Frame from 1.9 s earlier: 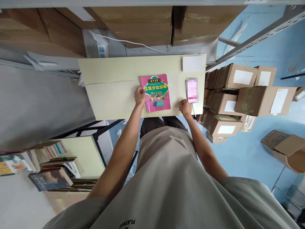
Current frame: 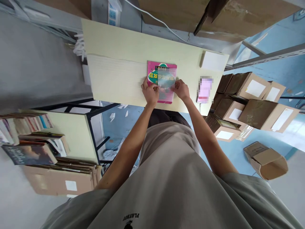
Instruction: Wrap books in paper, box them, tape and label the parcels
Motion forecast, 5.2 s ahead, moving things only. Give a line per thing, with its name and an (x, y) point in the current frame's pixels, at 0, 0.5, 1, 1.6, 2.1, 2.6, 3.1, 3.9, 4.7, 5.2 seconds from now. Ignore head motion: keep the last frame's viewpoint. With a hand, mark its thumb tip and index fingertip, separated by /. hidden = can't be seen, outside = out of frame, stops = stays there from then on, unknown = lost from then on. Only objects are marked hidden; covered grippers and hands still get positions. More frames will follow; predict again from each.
pink children's book: (161, 82) (161, 81) (161, 81) (155, 81) (132, 75) (135, 83) (133, 81) (143, 81) stops
translucent wrapping paper sheet: (166, 83) (165, 83) (162, 81) (155, 81) (125, 76) (128, 83) (127, 79) (141, 81) stops
left hand: (160, 85)/(157, 87) (158, 83)/(156, 84) (172, 96)/(169, 88) (162, 98)/(164, 86) (128, 93)/(129, 96) (128, 99)/(125, 96) (118, 84)/(121, 77) (132, 84)/(133, 78) outside unknown
right hand: (171, 88)/(174, 85) (171, 78)/(174, 79) (169, 75)/(172, 81) (170, 74)/(166, 74) (127, 64)/(124, 54) (120, 67)/(118, 60) (145, 84)/(150, 80) (154, 83)/(158, 82) outside outside

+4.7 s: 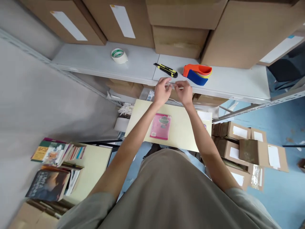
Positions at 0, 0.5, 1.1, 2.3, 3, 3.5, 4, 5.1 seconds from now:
yellow and black utility knife: (167, 70) (163, 68) (166, 88) (152, 120) (149, 125) (142, 145) (161, 129) (169, 70)
left hand: (170, 85)/(172, 79) (152, 84)/(151, 79) (149, 125)/(150, 120) (148, 124)/(153, 118) (152, 125)/(155, 117) (154, 126)/(155, 118) (151, 129)/(154, 119) (161, 99)/(166, 91)
right hand: (173, 83)/(174, 83) (165, 72)/(166, 67) (169, 93)/(168, 86) (152, 126)/(155, 119) (151, 130)/(153, 124) (147, 150)/(145, 149) (161, 135)/(164, 126) (171, 75)/(173, 69)

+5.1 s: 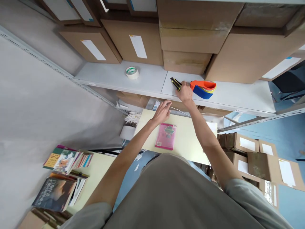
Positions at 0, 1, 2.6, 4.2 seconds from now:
pink children's book: (166, 136) (169, 133) (176, 129) (167, 134)
translucent wrapping paper sheet: (166, 136) (169, 133) (176, 129) (167, 134)
left hand: (168, 110)/(173, 102) (169, 140)/(167, 137) (175, 139)/(176, 139) (171, 144)/(169, 137)
right hand: (178, 89)/(180, 83) (172, 136)/(172, 135) (170, 130)/(173, 136) (167, 136)/(172, 142)

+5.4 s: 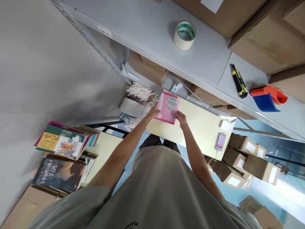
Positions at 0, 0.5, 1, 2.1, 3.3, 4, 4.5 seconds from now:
left hand: (164, 111)/(162, 101) (164, 118)/(162, 111) (148, 156)/(146, 148) (100, 218)/(89, 213) outside outside outside/(74, 213)
right hand: (174, 111)/(176, 111) (172, 117)/(172, 115) (161, 144)/(163, 143) (98, 217)/(100, 214) outside outside (175, 227)/(174, 204)

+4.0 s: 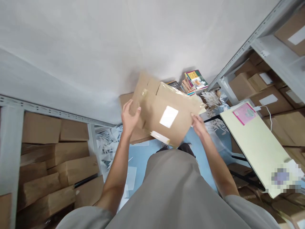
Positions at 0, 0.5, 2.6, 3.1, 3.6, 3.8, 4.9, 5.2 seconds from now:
brown cardboard box with white labels: (164, 111) (229, 129) hidden (302, 143) (302, 143) outside (301, 137) (304, 136)
left hand: (141, 108)/(135, 101) (199, 104)/(194, 101) unknown
right hand: (190, 114)/(190, 115) (265, 149)/(256, 146) unknown

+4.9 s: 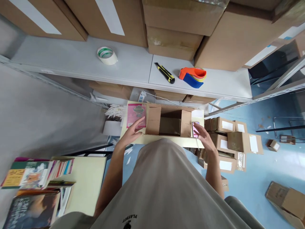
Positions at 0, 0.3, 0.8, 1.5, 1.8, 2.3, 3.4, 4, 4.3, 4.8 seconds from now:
brown cardboard box with white labels: (169, 121) (169, 118) (169, 122) (169, 122) (169, 123) (168, 124) (170, 124) (175, 126) stops
orange and blue tape dispenser: (193, 77) (193, 77) (193, 77) (193, 77) (193, 77) (193, 77) (193, 77) (190, 74) (190, 75) (189, 99)
left hand: (146, 131)/(146, 117) (155, 127)/(153, 118) (155, 125)/(145, 104) (154, 122)/(149, 110) (154, 122)/(150, 114) (150, 121)/(150, 121) (152, 118)/(152, 115) (189, 86)/(191, 79) (186, 95)/(186, 90) (187, 115)/(184, 115)
right hand: (195, 134)/(194, 124) (190, 131)/(190, 125) (188, 129)/(194, 115) (186, 129)/(197, 110) (187, 128)/(191, 117) (187, 128)/(188, 123) (194, 125)/(191, 122) (188, 81)/(192, 72) (186, 80)/(191, 74) (186, 111)/(183, 103)

